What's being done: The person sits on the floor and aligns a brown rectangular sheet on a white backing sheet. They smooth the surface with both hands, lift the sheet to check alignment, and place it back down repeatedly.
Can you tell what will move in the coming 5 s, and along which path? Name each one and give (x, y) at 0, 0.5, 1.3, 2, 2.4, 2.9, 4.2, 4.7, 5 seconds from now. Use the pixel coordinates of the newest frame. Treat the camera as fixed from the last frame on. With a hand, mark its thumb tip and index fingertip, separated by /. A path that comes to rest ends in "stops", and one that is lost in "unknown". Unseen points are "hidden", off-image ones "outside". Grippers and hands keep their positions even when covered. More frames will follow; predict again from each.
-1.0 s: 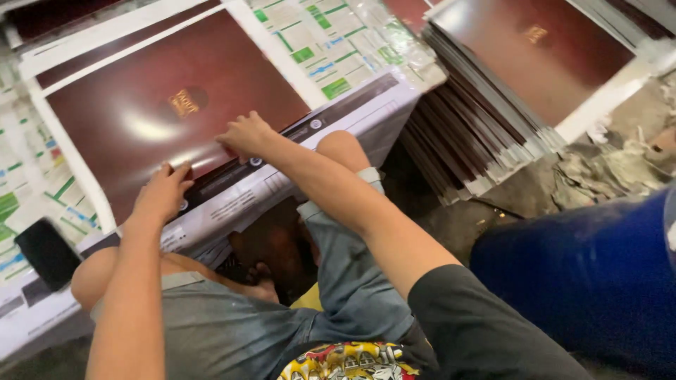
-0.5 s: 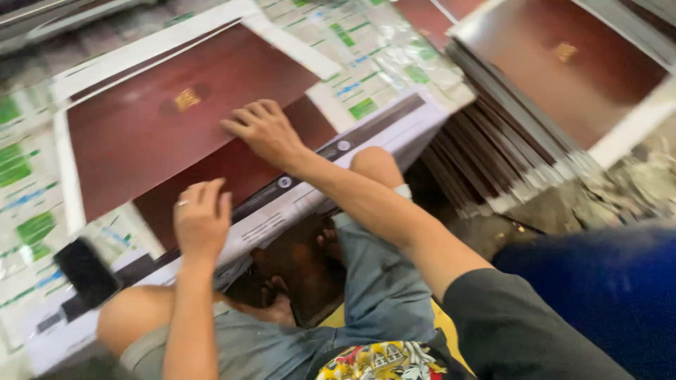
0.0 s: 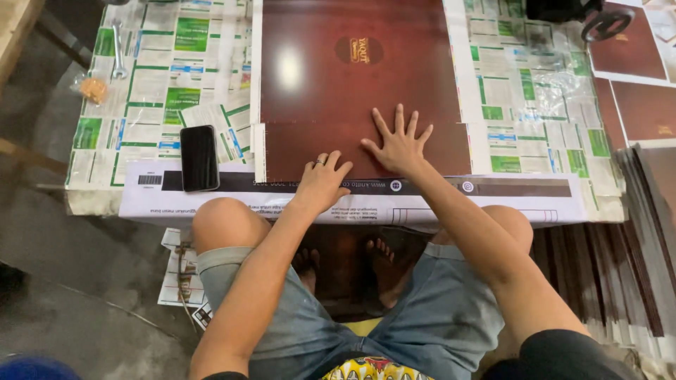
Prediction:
glossy brown printed sheet with gold logo: (358, 50) (358, 8) (366, 7) hidden hidden hidden hidden hidden hidden
glossy brown printed sheet with gold logo: (361, 148) (361, 148) (366, 98) (378, 49) (375, 46) (376, 14) outside hidden hidden
left hand: (348, 193)/(349, 164) (347, 189)/(348, 159) (346, 183)/(351, 147) (352, 197)/(358, 156) (351, 191)/(355, 154) (353, 184)/(354, 138) (353, 179)/(355, 137) (357, 183)/(348, 135) (352, 183)/(346, 135)
right hand: (360, 142)/(374, 109) (360, 92)/(376, 63) (370, 146)/(374, 101) (410, 112)/(396, 91) (373, 147)/(384, 116) (381, 105)/(394, 72) (392, 165)/(392, 121) (385, 170)/(388, 123) (386, 169)/(389, 123)

